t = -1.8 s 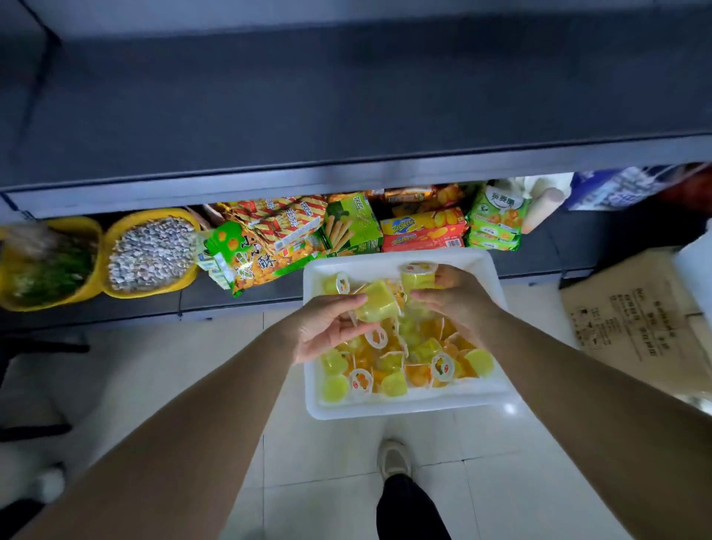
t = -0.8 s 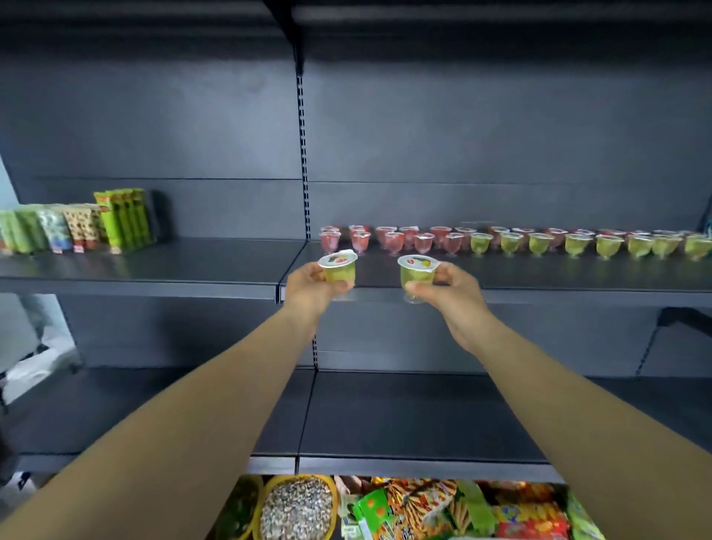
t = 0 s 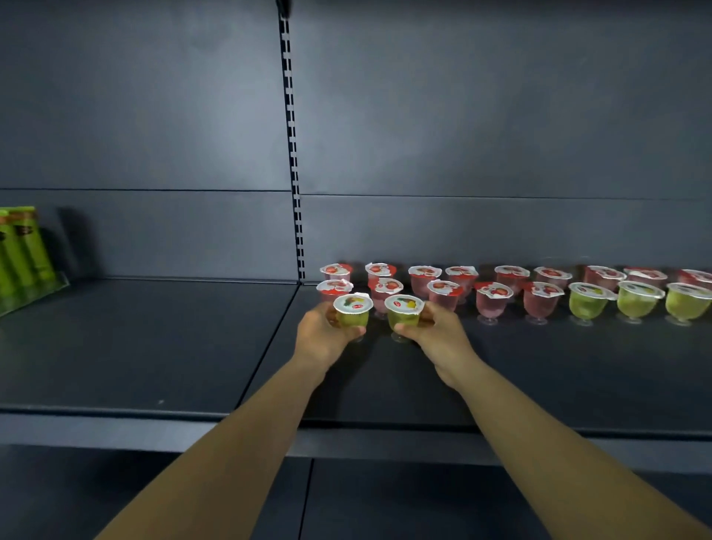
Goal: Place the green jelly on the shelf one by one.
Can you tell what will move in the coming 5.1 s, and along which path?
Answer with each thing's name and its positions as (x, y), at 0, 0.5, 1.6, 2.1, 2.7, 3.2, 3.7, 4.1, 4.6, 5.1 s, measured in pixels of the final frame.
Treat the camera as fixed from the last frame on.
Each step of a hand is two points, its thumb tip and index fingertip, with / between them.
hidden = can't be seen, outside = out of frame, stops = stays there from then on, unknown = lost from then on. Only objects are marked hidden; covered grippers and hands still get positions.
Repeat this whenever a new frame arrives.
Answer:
left hand: (364, 327)/(349, 308) (367, 334)/(350, 315) outside outside outside outside outside outside outside outside
right hand: (395, 327)/(400, 308) (404, 335)/(412, 310) outside outside outside outside outside outside outside outside

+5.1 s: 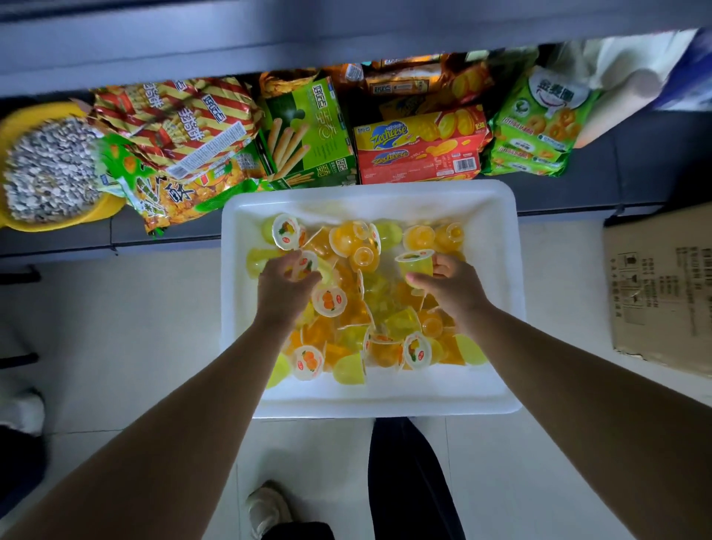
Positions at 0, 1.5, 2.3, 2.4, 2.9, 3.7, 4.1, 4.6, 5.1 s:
green jelly cup: hidden hidden hidden hidden hidden (254, 351) (271, 332) (284, 332) (289, 338)
green jelly cup: (349, 369) (349, 369) (349, 369) (349, 369) (349, 369) (349, 369) (347, 365) (351, 369) (361, 341)

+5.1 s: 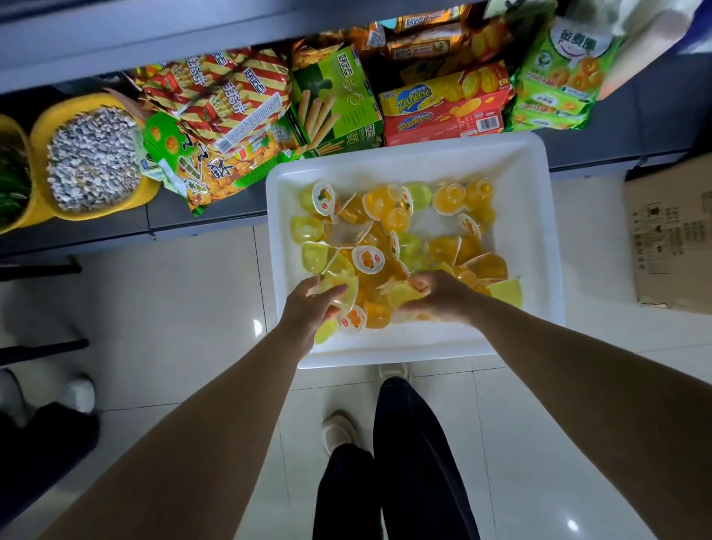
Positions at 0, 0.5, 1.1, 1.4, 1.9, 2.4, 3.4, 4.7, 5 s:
green jelly cup: (337, 293) (342, 268) hidden hidden hidden hidden hidden hidden hidden
green jelly cup: (403, 294) (428, 248) hidden hidden hidden hidden hidden hidden hidden
left hand: (348, 287)/(330, 281) (343, 259)/(333, 260) unknown
right hand: (396, 306)/(407, 275) (412, 252)/(438, 214) unknown

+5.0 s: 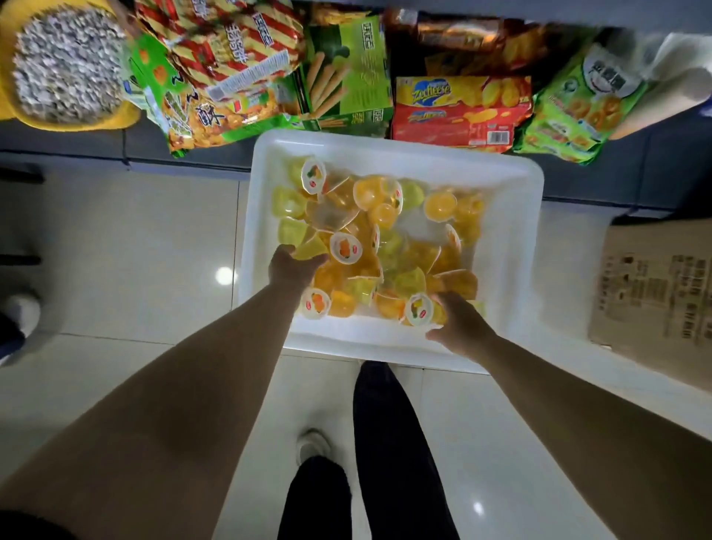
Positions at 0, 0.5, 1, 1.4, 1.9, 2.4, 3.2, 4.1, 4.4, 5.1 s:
green jelly cup: (310, 247) (314, 243) (310, 252) (331, 259) hidden hidden hidden hidden hidden hidden
green jelly cup: (421, 310) (418, 310) (418, 272) (477, 282) hidden hidden hidden hidden hidden hidden
left hand: (329, 253)/(297, 250) (327, 237)/(303, 246) (328, 246)/(301, 249) (364, 285)/(339, 236) unknown
right hand: (424, 333)/(428, 294) (420, 331)/(423, 298) (405, 289)/(419, 265) (442, 305)/(464, 263) unknown

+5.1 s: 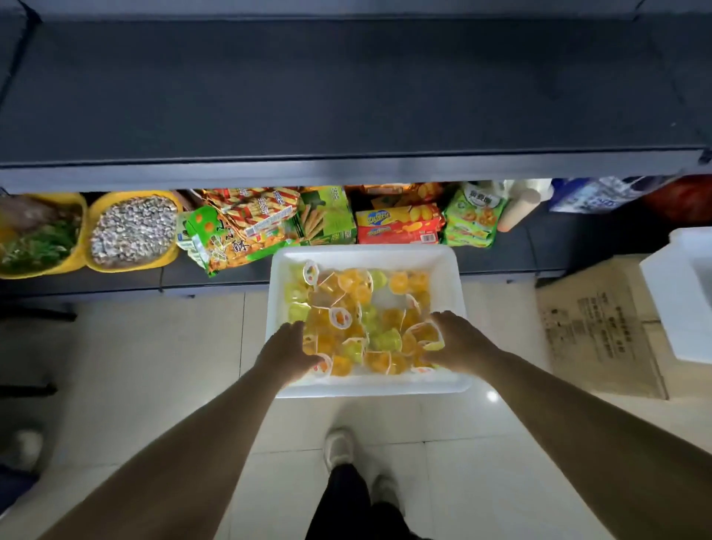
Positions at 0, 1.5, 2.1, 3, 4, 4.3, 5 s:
green jelly cup: (298, 312) (310, 323) (327, 311) hidden hidden hidden hidden
green jelly cup: (388, 341) (393, 335) (407, 311) hidden hidden hidden hidden
left hand: (327, 358)/(304, 324) (319, 318)/(307, 324) (342, 312)/(330, 308) unknown
right hand: (414, 358)/(421, 320) (397, 344)/(387, 325) (404, 321)/(404, 308) unknown

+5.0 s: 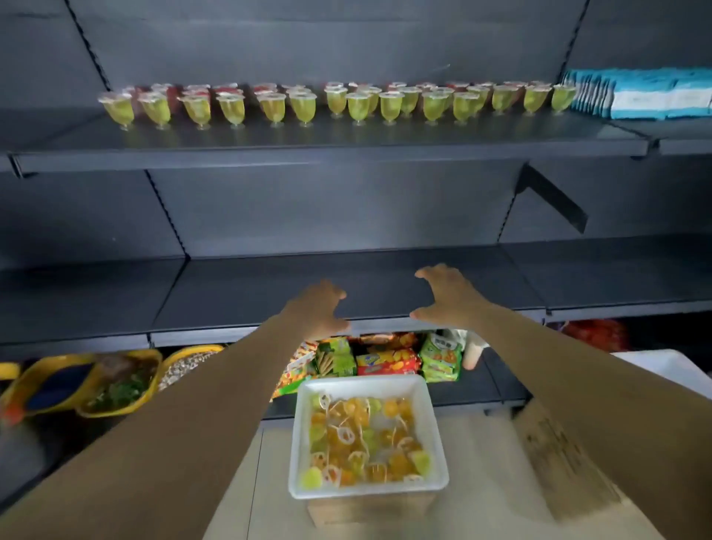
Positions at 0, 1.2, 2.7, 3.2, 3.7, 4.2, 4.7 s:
green jelly cup: hidden (319, 428) (423, 316) (508, 136) (498, 98) (498, 99) (512, 90)
green jelly cup: hidden (370, 446) (461, 305) (552, 128) (527, 100) (524, 101) (538, 90)
left hand: (351, 321)/(345, 289) (319, 442)/(317, 428) (425, 323)/(426, 319) (513, 146)/(513, 134) (507, 104)/(494, 95) (506, 104)/(492, 95) (510, 119)/(496, 100)
right hand: (409, 314)/(416, 271) (372, 460)/(368, 441) (453, 315)/(455, 303) (542, 139)/(548, 123) (520, 106)/(520, 98) (520, 108)/(521, 97) (535, 123)/(542, 104)

